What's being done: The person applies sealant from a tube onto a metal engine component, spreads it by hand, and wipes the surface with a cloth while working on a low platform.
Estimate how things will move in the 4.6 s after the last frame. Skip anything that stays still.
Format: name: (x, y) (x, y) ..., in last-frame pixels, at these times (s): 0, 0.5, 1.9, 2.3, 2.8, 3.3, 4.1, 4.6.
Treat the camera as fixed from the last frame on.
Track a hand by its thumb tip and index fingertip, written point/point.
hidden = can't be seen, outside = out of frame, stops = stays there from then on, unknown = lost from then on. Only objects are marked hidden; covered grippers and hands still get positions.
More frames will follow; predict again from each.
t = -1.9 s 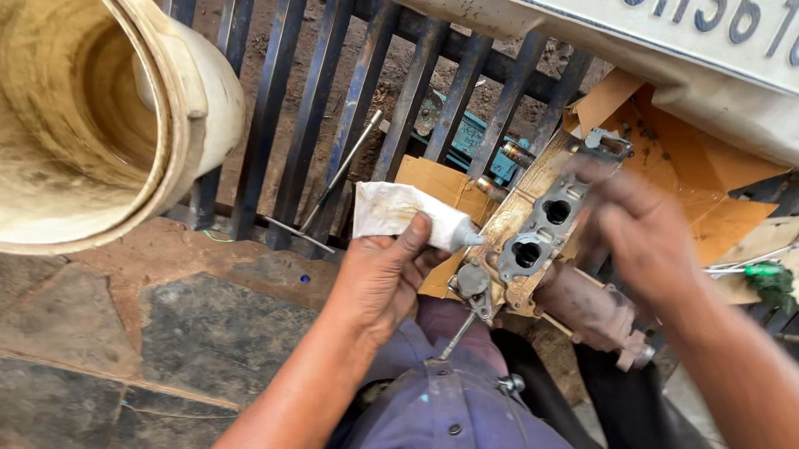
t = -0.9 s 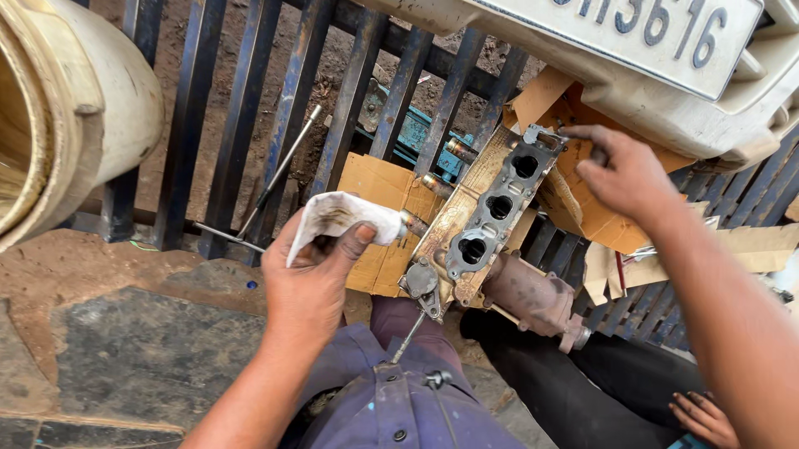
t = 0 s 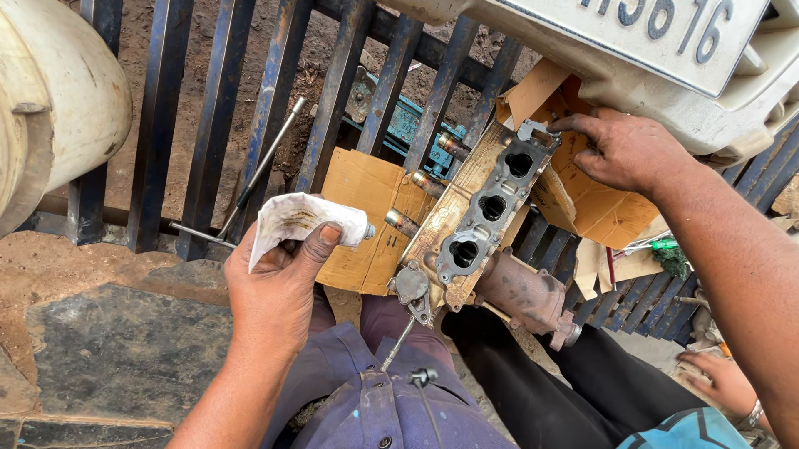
white sealant tube: (312, 220) (314, 221) (313, 220) (313, 218) (308, 219) (308, 218) (350, 215) (359, 215)
left hand: (334, 232)/(316, 205) (336, 233)/(316, 209) (334, 231)/(314, 205) (334, 230)/(314, 204) (331, 228)/(312, 205) (330, 226)/(314, 203) (365, 228)/(359, 199) (379, 232)/(365, 202)
right hand: (581, 161)/(558, 122) (586, 169)/(565, 132) (560, 188)/(539, 140) (555, 178)/(530, 131) (566, 184)/(542, 139) (557, 180)/(537, 133) (506, 300)/(460, 241) (506, 318)/(436, 248)

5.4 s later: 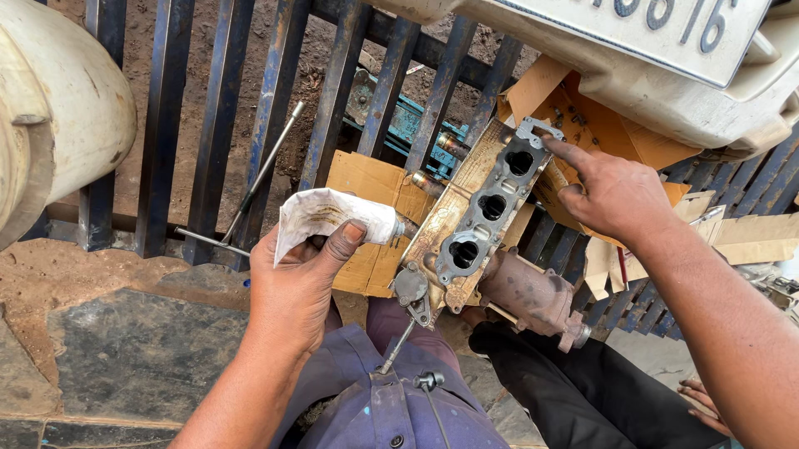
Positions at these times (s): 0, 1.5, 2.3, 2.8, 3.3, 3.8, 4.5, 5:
left hand: (359, 233)/(342, 206) (347, 229)/(331, 205) (346, 227)/(332, 203) (352, 228)/(338, 202) (360, 224)/(344, 194) (365, 225)/(350, 198) (363, 226)/(347, 200) (368, 220)/(359, 196)
right hand: (567, 192)/(552, 140) (561, 166)/(539, 121) (569, 167)/(549, 123) (584, 172)/(561, 128) (583, 187)/(564, 141) (570, 189)/(549, 146) (553, 165)/(530, 122) (585, 176)/(584, 122)

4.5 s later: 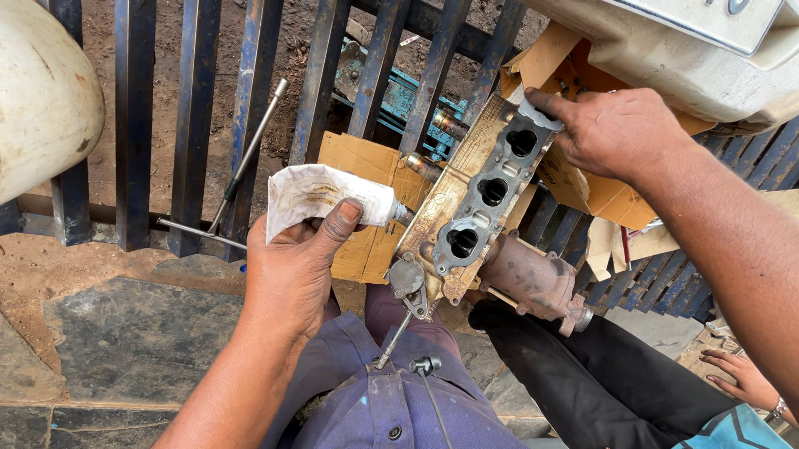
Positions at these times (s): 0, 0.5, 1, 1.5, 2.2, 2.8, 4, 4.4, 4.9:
white sealant tube: (332, 196) (341, 195) (405, 201) (430, 216) (315, 191) (276, 191) (278, 179) (278, 175) (273, 173)
left hand: (355, 211)/(337, 183) (360, 205)/(350, 178) (429, 229)/(418, 183) (460, 252)/(447, 196) (339, 208)/(336, 171) (300, 199)/(306, 178) (299, 185)/(305, 165) (297, 181)/(306, 163) (293, 179)/(298, 160)
right hand: (559, 139)/(534, 93) (596, 150)/(594, 90) (594, 331)/(512, 252) (619, 398)/(529, 288) (572, 172)/(563, 126) (562, 149)/(539, 112) (538, 160)/(530, 119) (533, 163)/(526, 123) (528, 172)/(512, 126)

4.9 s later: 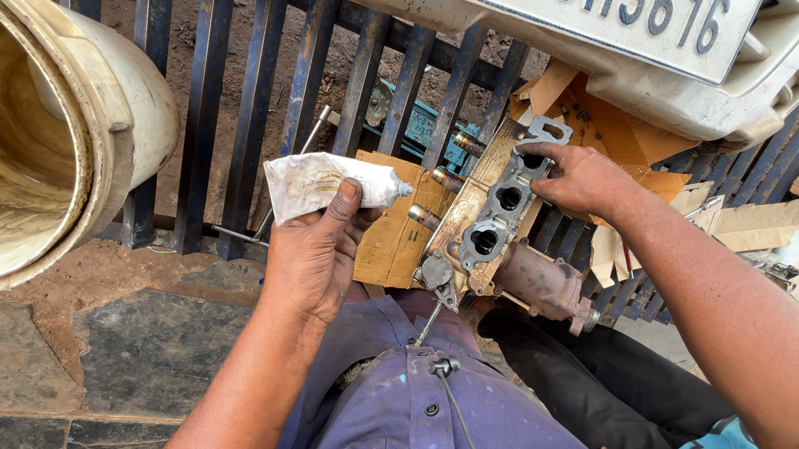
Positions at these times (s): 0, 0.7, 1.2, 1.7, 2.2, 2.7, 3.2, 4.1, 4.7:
right hand: (537, 188)/(522, 148) (552, 193)/(527, 157) (554, 191)/(523, 157) (584, 187)/(545, 163) (593, 174)/(550, 154) (574, 202)/(549, 166) (567, 190)/(561, 152) (551, 224)/(527, 181) (542, 223)/(529, 184)

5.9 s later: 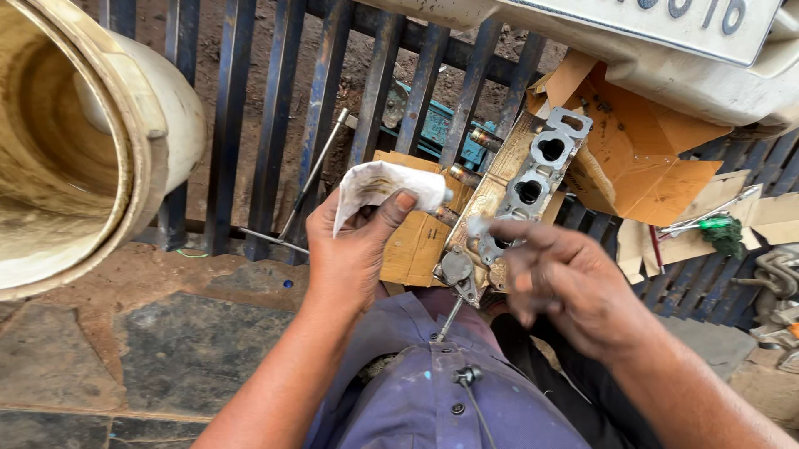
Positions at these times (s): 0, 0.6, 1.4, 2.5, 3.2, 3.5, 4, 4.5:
white sealant tube: (391, 187) (373, 191) (367, 190) (369, 194) (369, 195) (370, 194) (371, 193) (394, 197)
left hand: (408, 200)/(394, 178) (391, 202)/(376, 184) (385, 200)/(372, 182) (388, 205)/(377, 186) (386, 205)/(375, 187) (388, 205)/(377, 186) (389, 203)/(378, 186) (412, 207)/(402, 185)
right hand: (536, 272)/(497, 217) (530, 228)/(546, 176) (534, 232)/(523, 183) (576, 233)/(527, 195) (594, 220)/(547, 183) (587, 231)/(546, 188) (577, 232)/(556, 178) (569, 235)/(550, 198)

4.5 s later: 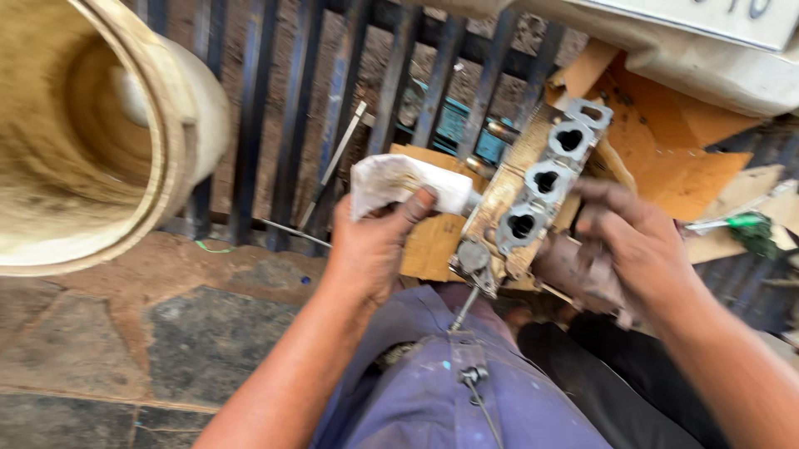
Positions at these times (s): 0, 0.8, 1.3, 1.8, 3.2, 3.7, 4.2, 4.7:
white sealant tube: (411, 185) (467, 176) (422, 190) (407, 188) (388, 198) (391, 200) (389, 198) (398, 200)
left hand: (428, 194)/(418, 173) (483, 199)/(472, 166) (441, 207)/(429, 179) (425, 203)/(414, 176) (407, 213)/(398, 188) (407, 215)/(396, 189) (408, 213)/(397, 189) (413, 212)/(406, 190)
right hand: (586, 224)/(567, 189) (603, 267)/(571, 203) (530, 245)/(543, 196) (516, 246)/(529, 195) (558, 268)/(527, 226) (576, 257)/(546, 206) (553, 275)/(543, 214) (535, 283)/(526, 222)

